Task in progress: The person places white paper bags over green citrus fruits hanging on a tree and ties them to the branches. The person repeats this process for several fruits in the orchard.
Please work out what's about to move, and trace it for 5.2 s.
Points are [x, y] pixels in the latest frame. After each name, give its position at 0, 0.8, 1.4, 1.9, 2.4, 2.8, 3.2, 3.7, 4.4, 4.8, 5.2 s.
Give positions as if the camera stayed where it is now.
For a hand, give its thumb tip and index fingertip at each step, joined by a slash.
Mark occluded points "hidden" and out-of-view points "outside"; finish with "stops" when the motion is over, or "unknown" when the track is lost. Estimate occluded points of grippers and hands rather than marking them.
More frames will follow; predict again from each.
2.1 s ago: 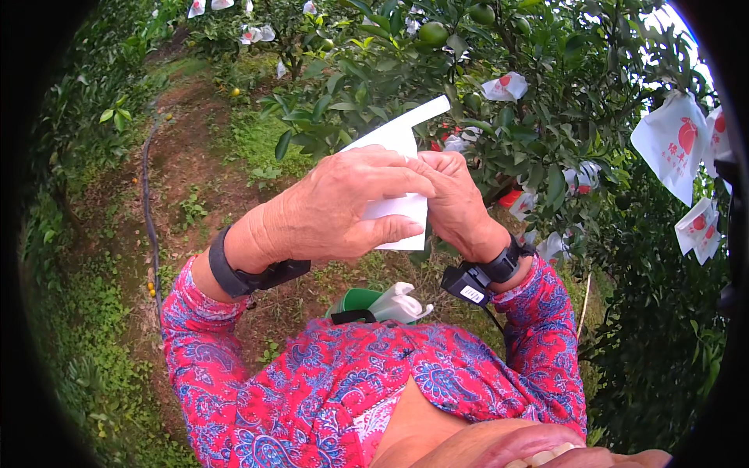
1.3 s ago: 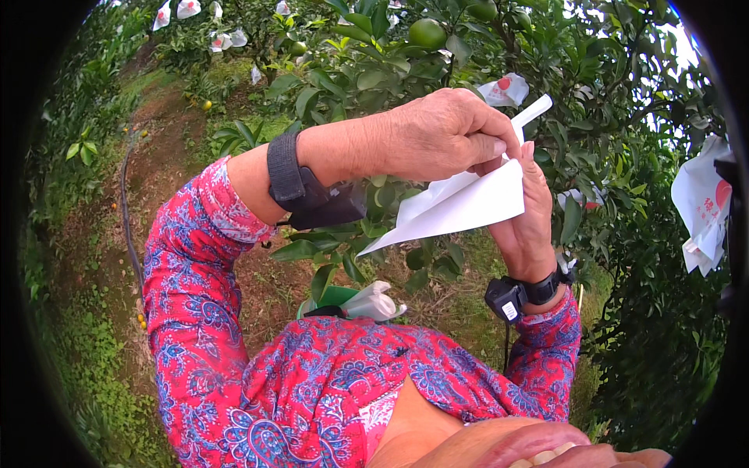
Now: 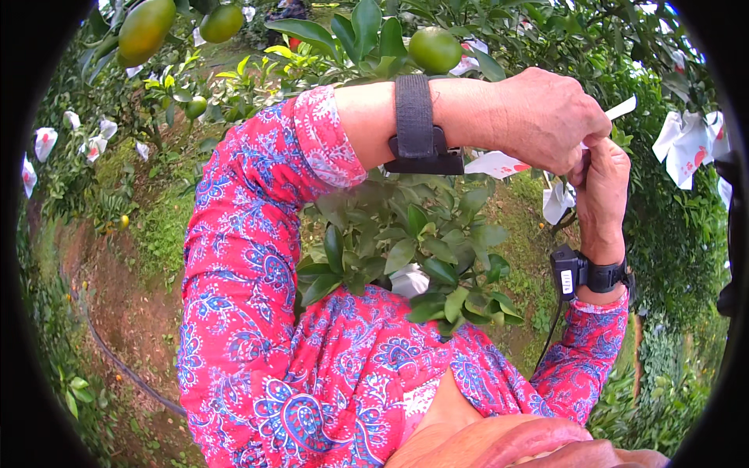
white paper fruit bag with red logo: [515, 160] [537, 139] [425, 202] [427, 168] [439, 117] [411, 129] [412, 129] [369, 122] [371, 138] [372, 116] [381, 124]
left hand: [567, 144]/[581, 138] [548, 111]/[531, 99] [455, 59]/[461, 93] [411, 49]/[436, 83] [387, 47]/[420, 53] [424, 53]/[436, 65] [451, 58]/[447, 68] [415, 71]/[429, 69] [423, 75]/[426, 87] [397, 70]/[414, 61] [407, 74]/[422, 71]
right hand: [591, 125]/[577, 144] [631, 86]/[607, 106] [519, 130]/[506, 128] [469, 123]/[463, 130] [475, 89]/[469, 93] [478, 96]/[477, 99] [484, 99]/[486, 107] [439, 80]/[442, 90] [427, 91]/[430, 88] [437, 79]/[442, 83] [439, 79]/[447, 86]

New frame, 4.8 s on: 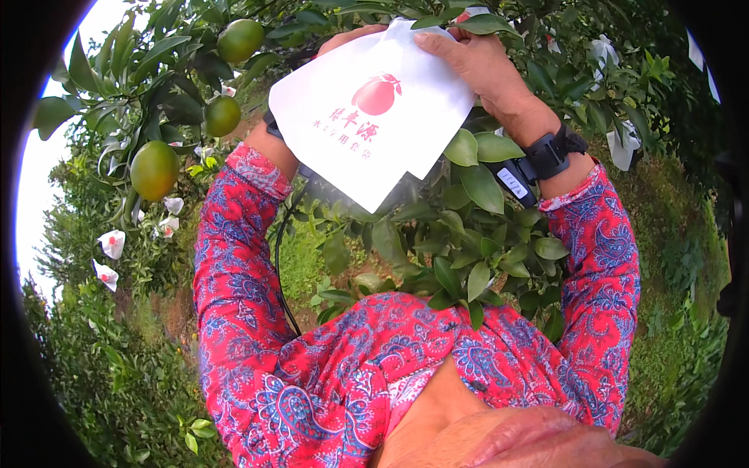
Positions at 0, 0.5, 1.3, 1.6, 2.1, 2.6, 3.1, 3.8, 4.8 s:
white paper fruit bag with red logo: [372, 111] [385, 116] [407, 142] [426, 142] [442, 146] [409, 127] [413, 160] [396, 177] [413, 183]
left hand: [375, 52]/[391, 32] [387, 52]/[403, 40] [385, 58]/[410, 44] [398, 64]/[411, 44] [410, 74]/[427, 62] [400, 29]/[426, 26] [407, 84]/[423, 63] [376, 100]/[387, 93] [386, 99]/[395, 89]
right hand: [417, 44]/[430, 43] [419, 44]/[436, 45] [434, 37]/[433, 28] [444, 37]/[442, 28] [459, 40]/[455, 31] [450, 44]/[450, 31] [443, 62]/[437, 61] [432, 96]/[418, 105] [438, 103]/[425, 89]

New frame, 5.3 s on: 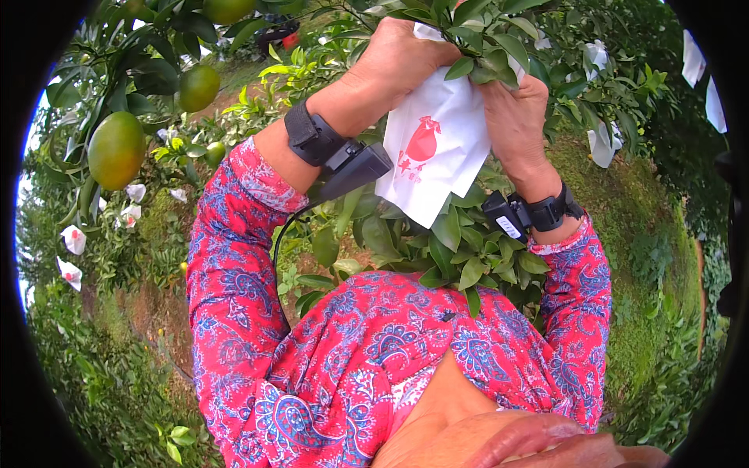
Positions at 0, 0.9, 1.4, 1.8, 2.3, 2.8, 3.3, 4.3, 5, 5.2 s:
white paper fruit bag with red logo: [433, 143] [505, 152] [532, 149] [495, 147] [456, 141] [462, 130] [470, 134] [474, 163] [468, 160] [463, 155]
left hand: [457, 52]/[460, 43] [529, 72]/[520, 66] [541, 65]/[526, 57] [507, 52]/[514, 57] [471, 67]/[479, 74] [470, 74]/[472, 62] [482, 75]/[479, 65] [506, 105]/[504, 78] [495, 97]/[490, 86] [483, 88]/[477, 73]
right hand: [475, 74]/[465, 70] [539, 97]/[551, 103] [544, 73]/[559, 87] [507, 98]/[512, 90] [475, 95]/[473, 88] [469, 59]/[459, 44] [470, 35]/[479, 54] [521, 105]/[519, 105] [501, 106]/[500, 110] [497, 95]/[495, 100]

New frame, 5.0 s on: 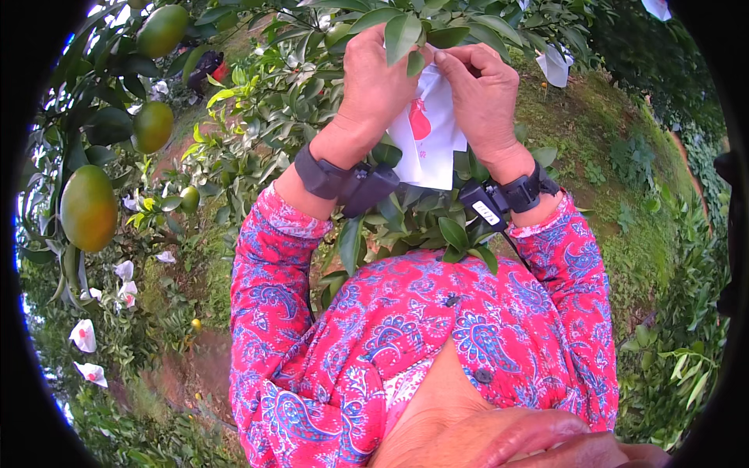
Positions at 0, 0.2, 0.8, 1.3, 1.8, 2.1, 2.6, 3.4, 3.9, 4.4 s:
white paper fruit bag with red logo: [426, 126] [419, 122] [395, 114] [378, 114] [355, 121] [357, 122] [378, 133] [353, 175] [345, 182] [335, 188]
left hand: [432, 52]/[424, 43] [417, 47]/[406, 34] [380, 49]/[378, 35] [361, 52]/[334, 40] [329, 59]/[319, 54] [314, 57]/[310, 51] [327, 76]/[325, 59] [309, 109]/[298, 101] [316, 139]/[305, 113] [328, 137]/[310, 120]
right hand: [442, 59]/[442, 64] [434, 49]/[434, 55] [393, 34]/[386, 37] [372, 35]/[374, 43] [351, 48]/[353, 54] [348, 47]/[351, 53] [366, 55]/[366, 62] [332, 98]/[334, 105] [324, 97]/[323, 104] [329, 101]/[311, 108]

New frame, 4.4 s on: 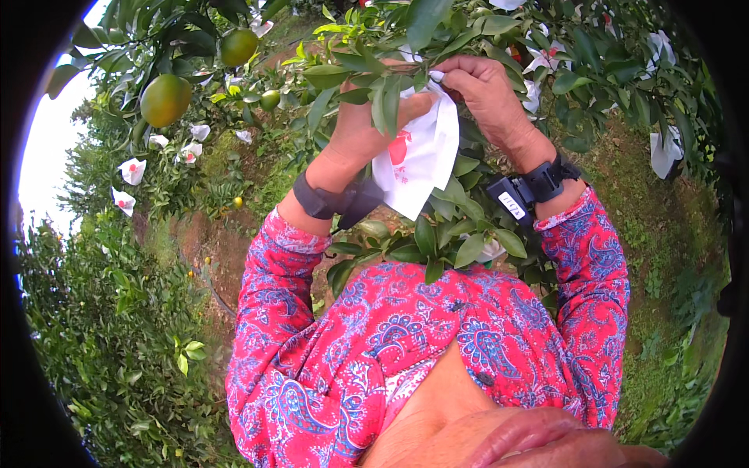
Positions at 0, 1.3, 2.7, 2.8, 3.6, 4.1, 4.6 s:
white paper fruit bag with red logo: [418, 150] [413, 147] [422, 157] [422, 155] [422, 157] [429, 147] [447, 140]
left hand: [432, 102]/[422, 80] [428, 91]/[420, 75] [412, 102]/[427, 96] [416, 99]/[429, 87] [438, 100]/[435, 70] [439, 94]/[440, 75] [456, 78]/[452, 69]
right hand: [448, 71]/[429, 70] [438, 65]/[416, 58] [431, 74]/[414, 70] [429, 73]/[413, 69] [432, 69]/[412, 52] [461, 68]/[469, 70] [477, 57]/[474, 66]

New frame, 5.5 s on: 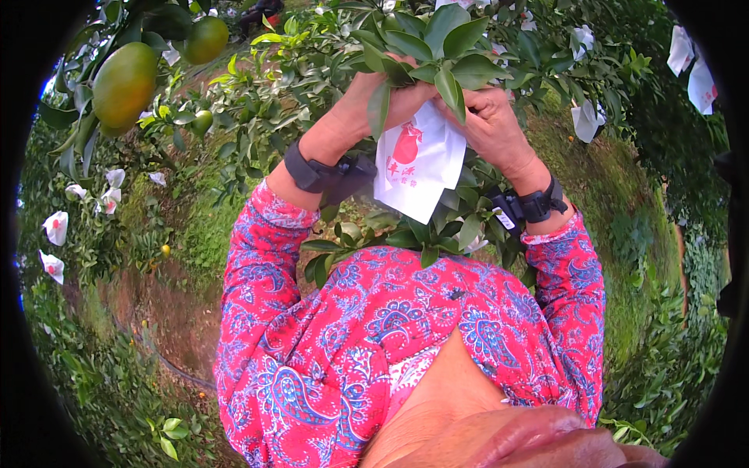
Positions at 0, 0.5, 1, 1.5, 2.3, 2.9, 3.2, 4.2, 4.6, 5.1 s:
white paper fruit bag with red logo: [419, 154] [432, 155] [454, 160] [421, 165] [437, 161] [449, 140] [430, 135] hidden hidden hidden
bundle of folded white paper bags: hidden hidden hidden hidden hidden [474, 275] [474, 275] [458, 284] [447, 282] [436, 292]
left hand: [441, 89]/[432, 76] [427, 87]/[435, 76] [447, 78]/[451, 86] [427, 73]/[424, 82] [434, 105]/[441, 77] [442, 95]/[437, 81] [435, 133]/[389, 83] [337, 258]/[341, 224] [342, 324]/[350, 309] [416, 291]/[421, 284]
right hand: [447, 102]/[431, 96] [470, 104]/[452, 90] [489, 105]/[481, 97] [458, 101]/[455, 106] [470, 100]/[464, 90] [468, 106]/[461, 82] [449, 105]/[445, 74] [463, 262]/[457, 255] [474, 261]/[482, 260] [485, 281]/[493, 292]

